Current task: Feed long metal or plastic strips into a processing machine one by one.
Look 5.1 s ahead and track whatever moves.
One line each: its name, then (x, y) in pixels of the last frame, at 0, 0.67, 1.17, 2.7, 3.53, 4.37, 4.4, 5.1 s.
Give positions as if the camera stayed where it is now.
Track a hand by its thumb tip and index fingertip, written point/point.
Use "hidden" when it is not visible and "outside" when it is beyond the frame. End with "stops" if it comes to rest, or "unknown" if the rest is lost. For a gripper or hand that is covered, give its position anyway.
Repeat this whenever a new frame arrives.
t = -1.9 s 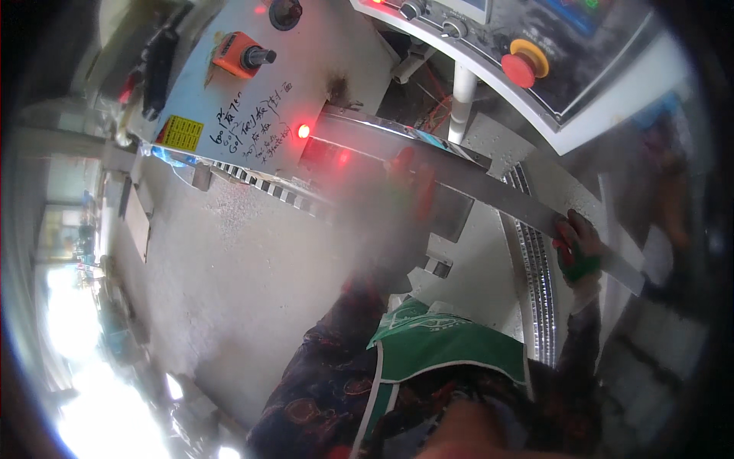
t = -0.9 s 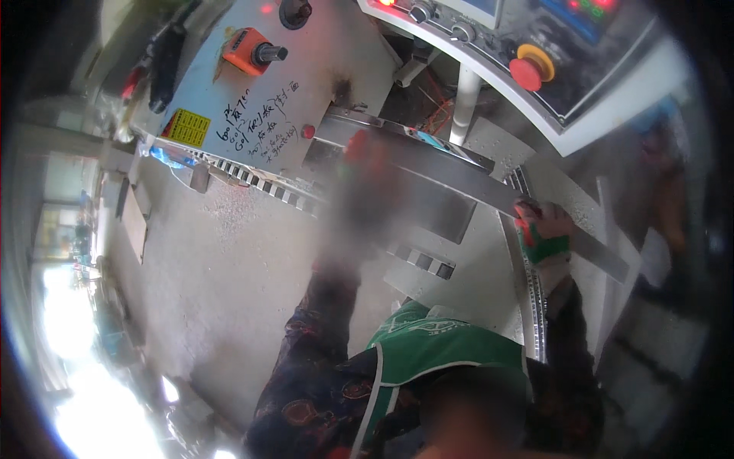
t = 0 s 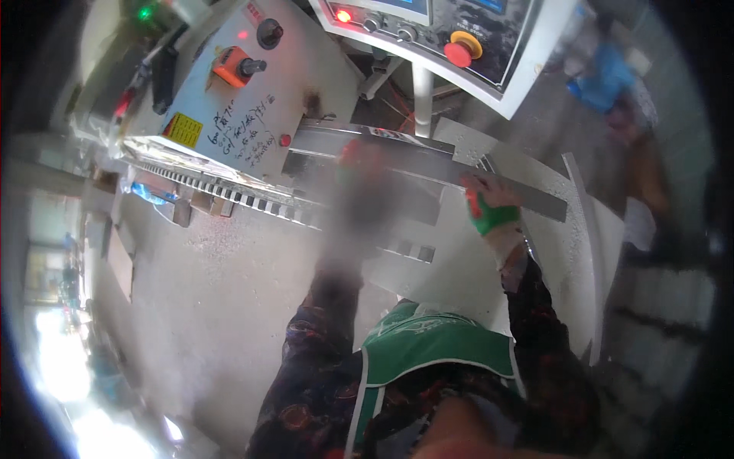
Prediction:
long grey strip: (401, 161) (391, 151) (397, 145) (363, 133) hidden hidden hidden hidden
long grey strip: hidden hidden hidden (551, 296) (535, 270) (464, 206) (463, 203) (470, 182)
left hand: (373, 169)/(369, 162) (395, 165)/(388, 153) (392, 151)/(390, 140) (380, 309)/(379, 300) (435, 298)/(435, 284) (409, 207)/(404, 192) (401, 204)/(397, 190) (415, 177)/(400, 162)
right hand: (481, 198)/(478, 183) (481, 192)/(482, 181) (495, 190)/(493, 179) (526, 259)/(530, 249) (541, 310)/(540, 301) (517, 264)/(530, 231) (513, 254)/(525, 222) (504, 213)/(506, 180)

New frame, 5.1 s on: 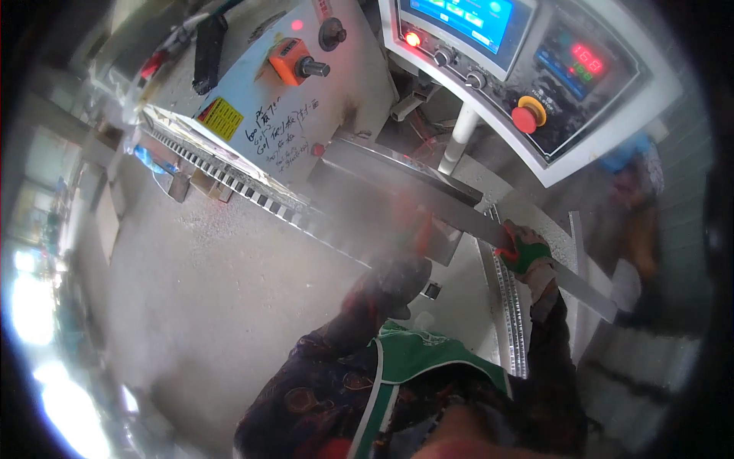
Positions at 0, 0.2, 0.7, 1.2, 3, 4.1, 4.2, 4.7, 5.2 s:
long grey strip: (473, 223) (471, 221) (469, 218) (473, 219) (464, 217) (440, 203) (424, 198) (436, 194) (423, 191)
left hand: (419, 210)/(405, 192) (424, 210)/(413, 192) (406, 205)/(400, 191) (412, 196)/(404, 189) (406, 206)/(401, 195) (352, 167)/(349, 162) (340, 159)/(336, 153) (384, 190)/(378, 178) (385, 173)/(375, 156)
right hand: (500, 256)/(508, 224) (500, 256)/(509, 225) (503, 255)/(510, 221) (507, 254)/(510, 232) (507, 253)/(508, 236) (458, 222)/(456, 212) (442, 219)/(440, 209) (444, 221)/(439, 207) (499, 249)/(500, 235)

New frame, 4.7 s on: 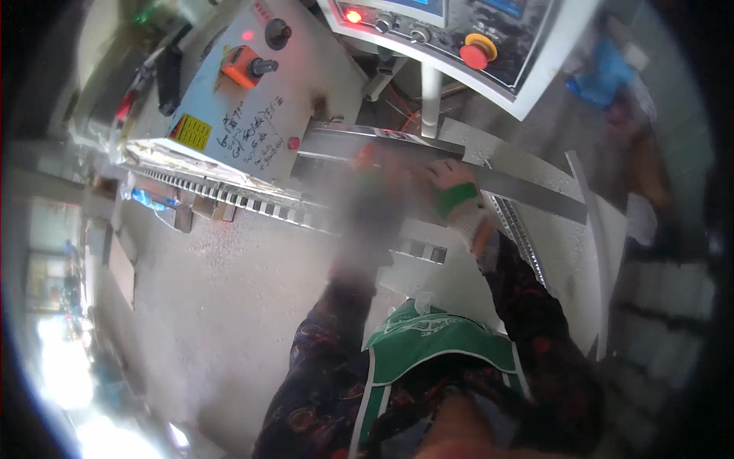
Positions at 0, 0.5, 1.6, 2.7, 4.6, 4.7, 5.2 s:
long grey strip: (413, 161) (398, 162) (389, 151) hidden hidden hidden hidden
long grey strip: hidden hidden hidden hidden (509, 234) (517, 232) (460, 206)
left hand: (362, 171)/(353, 162) (358, 154)/(344, 141) (415, 234)/(401, 203) (299, 334)/(295, 327) (422, 296)/(422, 272) (439, 290)/(438, 262) (410, 217)/(405, 197)
right hand: (427, 185)/(418, 172) (492, 198)/(489, 184) (478, 182)/(477, 170) (390, 162)/(393, 152) (537, 287)/(539, 279) (533, 293)/(544, 276) (506, 249)/(515, 217)

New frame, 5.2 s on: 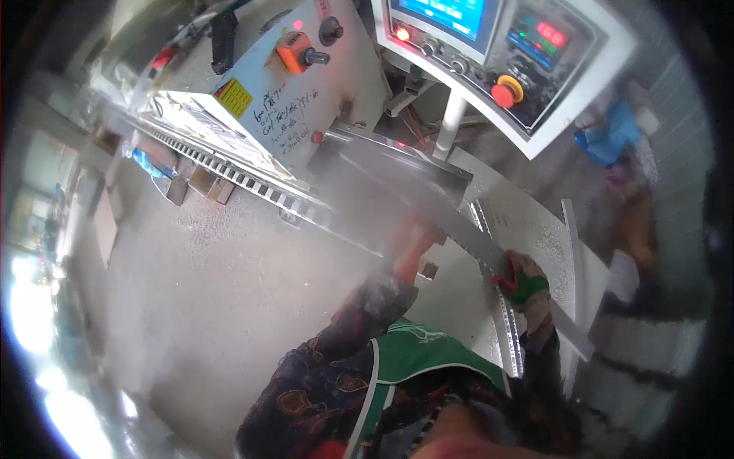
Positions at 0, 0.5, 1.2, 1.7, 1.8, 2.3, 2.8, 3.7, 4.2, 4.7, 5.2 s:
long grey strip: (461, 229) (456, 201) (457, 201) (463, 206) (463, 203) (461, 203) (457, 202) (456, 201) (446, 194) (425, 184) (430, 184)
left hand: (415, 230)/(413, 211) (406, 194)/(393, 181) (409, 195)/(398, 179) (392, 193)/(386, 186) (391, 191)/(384, 182) (391, 189)/(386, 184) (397, 190)/(385, 175) (400, 192)/(390, 179) (367, 171)/(359, 161) (390, 183)/(388, 173) (375, 175)/(373, 169)
right hand: (495, 278)/(508, 251) (480, 230)/(486, 200) (488, 234)/(489, 206) (494, 235)/(495, 209) (499, 235)/(500, 210) (504, 236)/(504, 216) (506, 235)/(505, 218) (506, 234)/(503, 217) (478, 221)/(475, 211) (433, 201)/(429, 190) (481, 227)/(480, 213)

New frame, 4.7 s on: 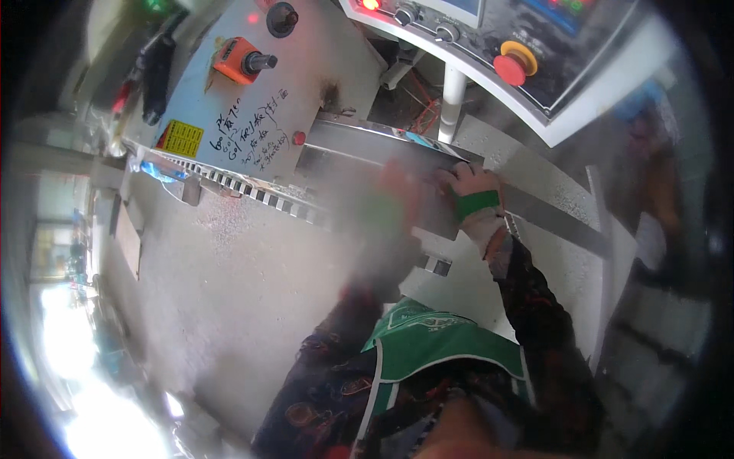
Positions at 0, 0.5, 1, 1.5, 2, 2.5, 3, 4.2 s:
long grey strip: (436, 170) (442, 170) (426, 166) (401, 158) (407, 141) (394, 129) (375, 128) hidden
left hand: (396, 174)/(395, 161) (380, 165)/(379, 157) (446, 215)/(436, 178) (406, 189)/(392, 160) (417, 261)/(407, 229) (341, 327)/(323, 312) (360, 328)/(344, 309) (403, 326)/(396, 300)
right hand: (446, 188)/(441, 176) (501, 214)/(499, 198) (500, 208)/(500, 198) (518, 217)/(516, 202) (502, 189)/(503, 179) (462, 170)/(464, 158) (429, 158)/(429, 144) (522, 302)/(538, 287)

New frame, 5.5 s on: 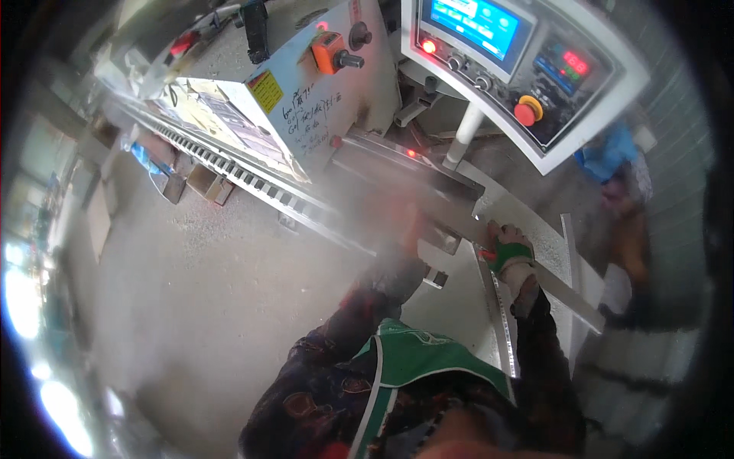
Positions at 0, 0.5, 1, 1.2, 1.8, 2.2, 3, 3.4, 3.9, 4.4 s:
long grey strip: (459, 220) (466, 212) (468, 211) (469, 209) (473, 212) (470, 211) (469, 210) (469, 211) (467, 208) (426, 195)
left hand: (412, 210)/(401, 197) (420, 197)/(407, 182) (413, 196)/(400, 180) (406, 196)/(399, 176) (400, 180)/(391, 170) (403, 178)/(392, 167) (411, 187)/(398, 172) (417, 197)/(404, 181) (411, 189)/(401, 173) (341, 170)/(342, 160)
right hand: (484, 257)/(493, 230) (487, 237)/(491, 209) (505, 249)/(509, 221) (497, 243)/(501, 220) (507, 248)/(514, 221) (508, 248)/(513, 223) (509, 246)/(511, 227) (510, 247)/(509, 231) (505, 242)/(505, 228) (460, 220)/(458, 209)

